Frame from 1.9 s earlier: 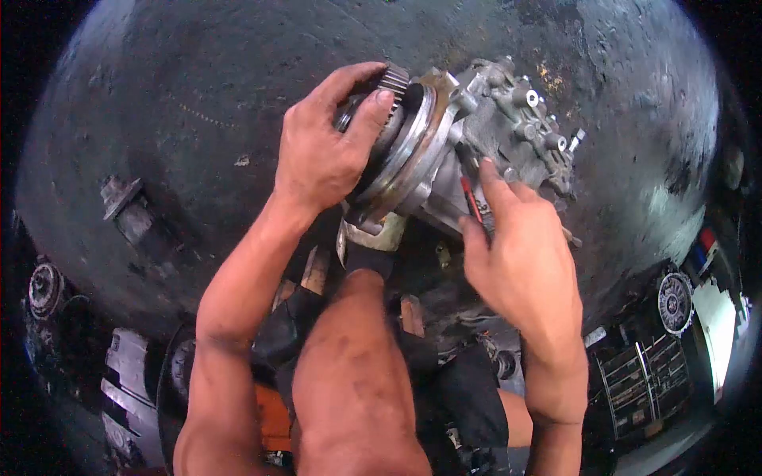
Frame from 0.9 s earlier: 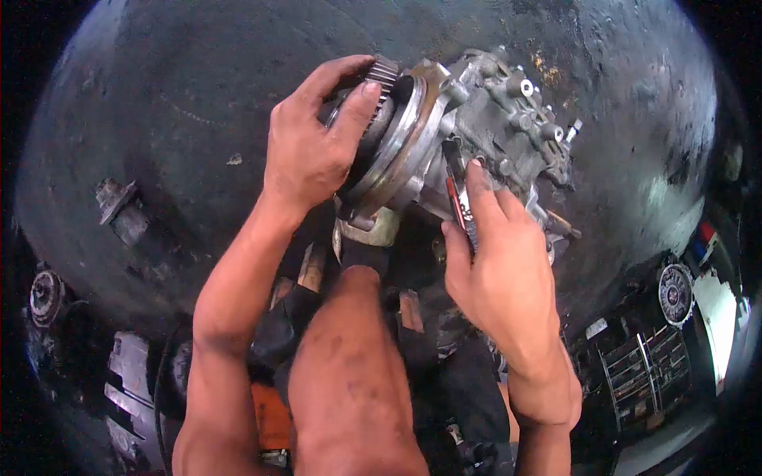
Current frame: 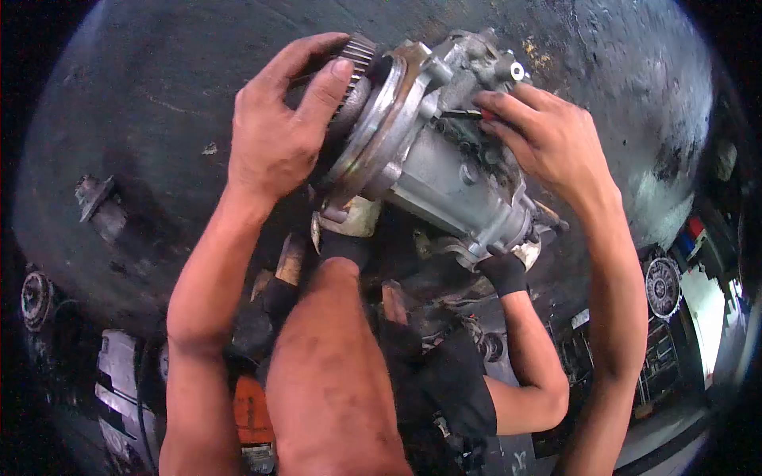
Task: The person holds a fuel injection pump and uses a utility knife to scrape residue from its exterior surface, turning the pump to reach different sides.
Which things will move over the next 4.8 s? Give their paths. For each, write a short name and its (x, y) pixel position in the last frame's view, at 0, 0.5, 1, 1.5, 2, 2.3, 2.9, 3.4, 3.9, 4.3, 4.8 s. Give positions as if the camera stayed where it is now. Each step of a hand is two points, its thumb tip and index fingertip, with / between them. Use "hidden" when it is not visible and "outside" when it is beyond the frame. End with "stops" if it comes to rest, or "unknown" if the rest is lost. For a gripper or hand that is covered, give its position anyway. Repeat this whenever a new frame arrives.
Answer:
silver fuel injection pump with gear: (438, 140) (443, 136) (435, 138) (428, 142) (419, 145) (419, 147) (422, 147) (438, 137) (462, 151) (462, 146) (463, 138)
red and black utility knife: (486, 115) (474, 115) (480, 128) (472, 135) (514, 101) (513, 98) (515, 101) (479, 127) (487, 168) (506, 142) (570, 174)
right hand: (497, 123)/(484, 97) (493, 119)/(490, 100) (487, 144)/(486, 120) (491, 149)/(482, 121) (501, 123)/(478, 99) (503, 123)/(472, 97) (502, 124)/(472, 102) (486, 135)/(481, 109) (494, 179)/(503, 158) (508, 153)/(521, 141) (559, 181)/(567, 151)

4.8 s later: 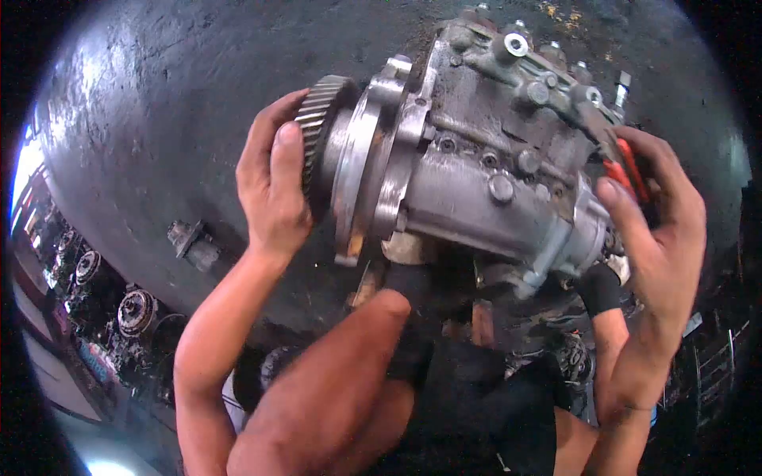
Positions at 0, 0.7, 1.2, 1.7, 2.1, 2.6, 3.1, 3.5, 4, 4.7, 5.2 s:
silver fuel injection pump with gear: (467, 155) (469, 140) (473, 145) (434, 131) (467, 146) (458, 178) (458, 180) (458, 180) (461, 166) (456, 165) (453, 166)
red and black utility knife: (624, 169) (667, 221) (596, 226) (517, 163) (470, 127) (455, 167) (492, 149) (481, 176) (489, 147) (480, 164) (509, 165)
left hand: (287, 119)/(305, 91) (286, 122)/(300, 95) (287, 123)/(301, 98) (291, 123)/(302, 98) (293, 123)/(298, 98) (287, 123)/(296, 107) stops
right hand: (609, 183)/(614, 135) (655, 248)/(669, 192) (595, 254)/(600, 189) (555, 218)/(517, 143) (472, 189)/(478, 125) (450, 207)/(464, 156) (486, 174)/(497, 126) (486, 199)/(497, 157) (492, 174)/(503, 133) (487, 180)/(496, 132) (521, 213)/(524, 141)

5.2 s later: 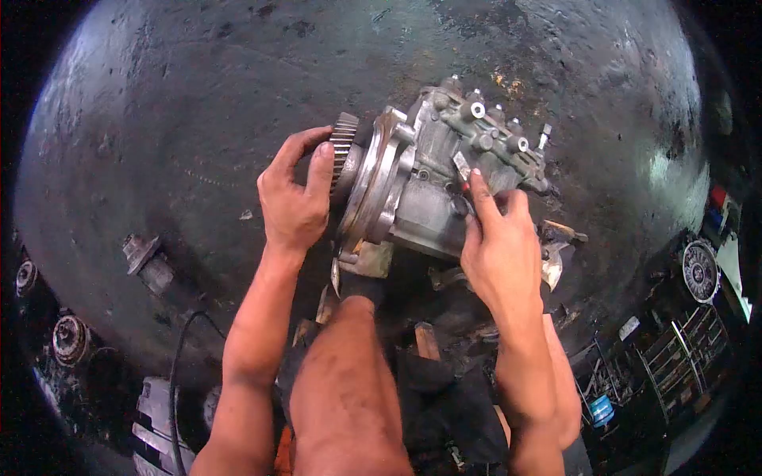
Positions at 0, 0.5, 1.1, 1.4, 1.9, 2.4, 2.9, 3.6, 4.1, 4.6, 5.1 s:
silver fuel injection pump with gear: (438, 184) (436, 183) (428, 184) stops
red and black utility knife: (469, 187) (474, 180) (477, 174) (475, 164) (475, 169) (466, 161) (473, 183) (467, 183) (450, 153) (451, 163) (455, 170)
right hand: (477, 218)/(480, 172) (478, 206)/(471, 163) (487, 203)/(476, 160) (484, 190)/(474, 154) (483, 190)/(472, 156) (477, 187)/(467, 149) (480, 209)/(467, 170) (480, 208)/(468, 162) (462, 189)/(449, 142) (462, 195)/(439, 154) (459, 197)/(436, 159)

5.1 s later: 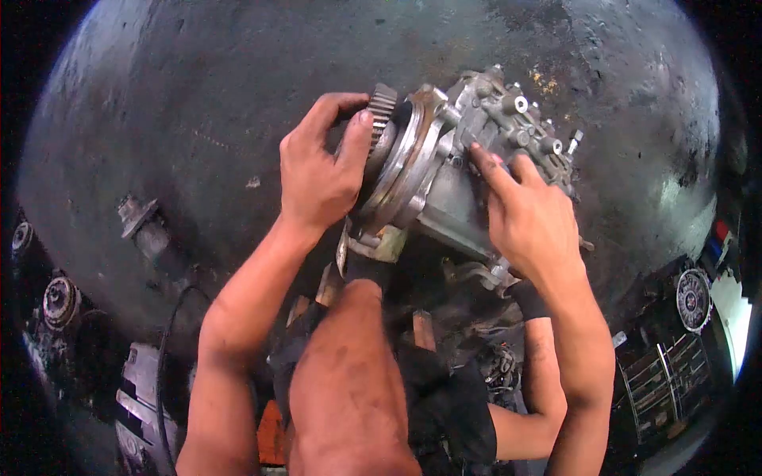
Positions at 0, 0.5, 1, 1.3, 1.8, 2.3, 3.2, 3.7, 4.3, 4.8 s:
red and black utility knife: (492, 162) (485, 170) (496, 173) (500, 172) (497, 167) (492, 170) (493, 159) (493, 155) (486, 140) (479, 130)
right hand: (493, 191)/(474, 147) (499, 190)/(483, 156) (507, 188)/(483, 151) (508, 183)/(480, 148) (509, 181)/(484, 149) (507, 187)/(483, 156) (498, 188)/(478, 145) (497, 184)/(482, 143) (496, 165)/(483, 132) (494, 148)/(476, 107)

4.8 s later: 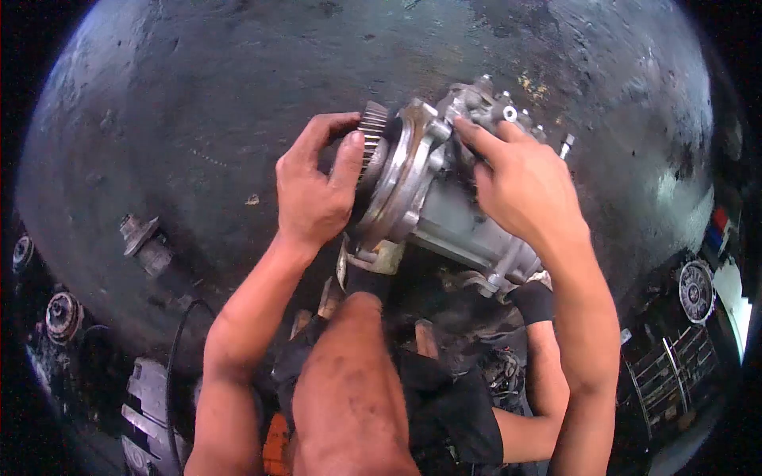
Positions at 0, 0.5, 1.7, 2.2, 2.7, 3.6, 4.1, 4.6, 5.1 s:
silver fuel injection pump with gear: (455, 183) (458, 183) (476, 185) stops
red and black utility knife: (469, 143) (511, 189) (556, 252) (542, 213) (540, 215) (546, 212) (531, 208) (533, 222) (533, 222)
right hand: (484, 159)/(465, 120) (513, 213)/(514, 164) (552, 269)/(565, 231) (542, 233)/(547, 198) (541, 226)/(541, 193) (545, 224)/(545, 190) (536, 228)/(536, 193) (535, 237)/(534, 202) (539, 236)/(533, 201)

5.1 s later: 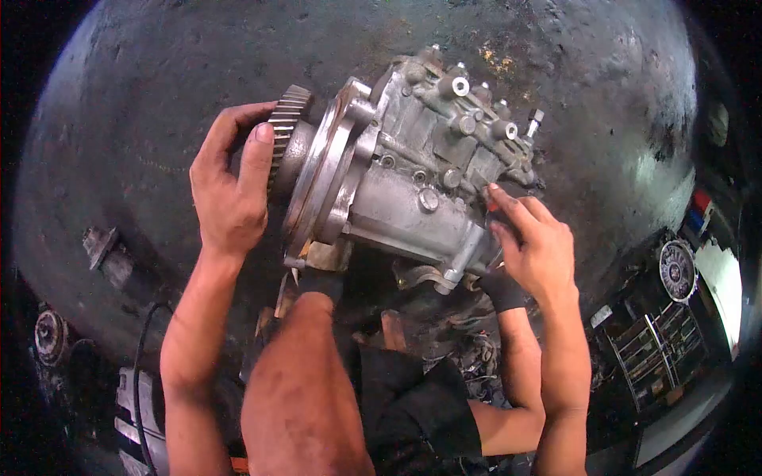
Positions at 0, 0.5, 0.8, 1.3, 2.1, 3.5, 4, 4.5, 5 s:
red and black utility knife: (494, 209) (492, 207) (508, 202) (493, 206) (485, 205) (491, 206) (491, 206) (494, 195) (494, 189)
right hand: (502, 225)/(494, 187) (499, 226)/(493, 182) (514, 217)/(508, 175) (494, 222)/(489, 183) (488, 221)/(482, 180) (493, 220)/(488, 180) (494, 221)/(489, 181) (495, 209)/(492, 169) (498, 206)/(493, 164)

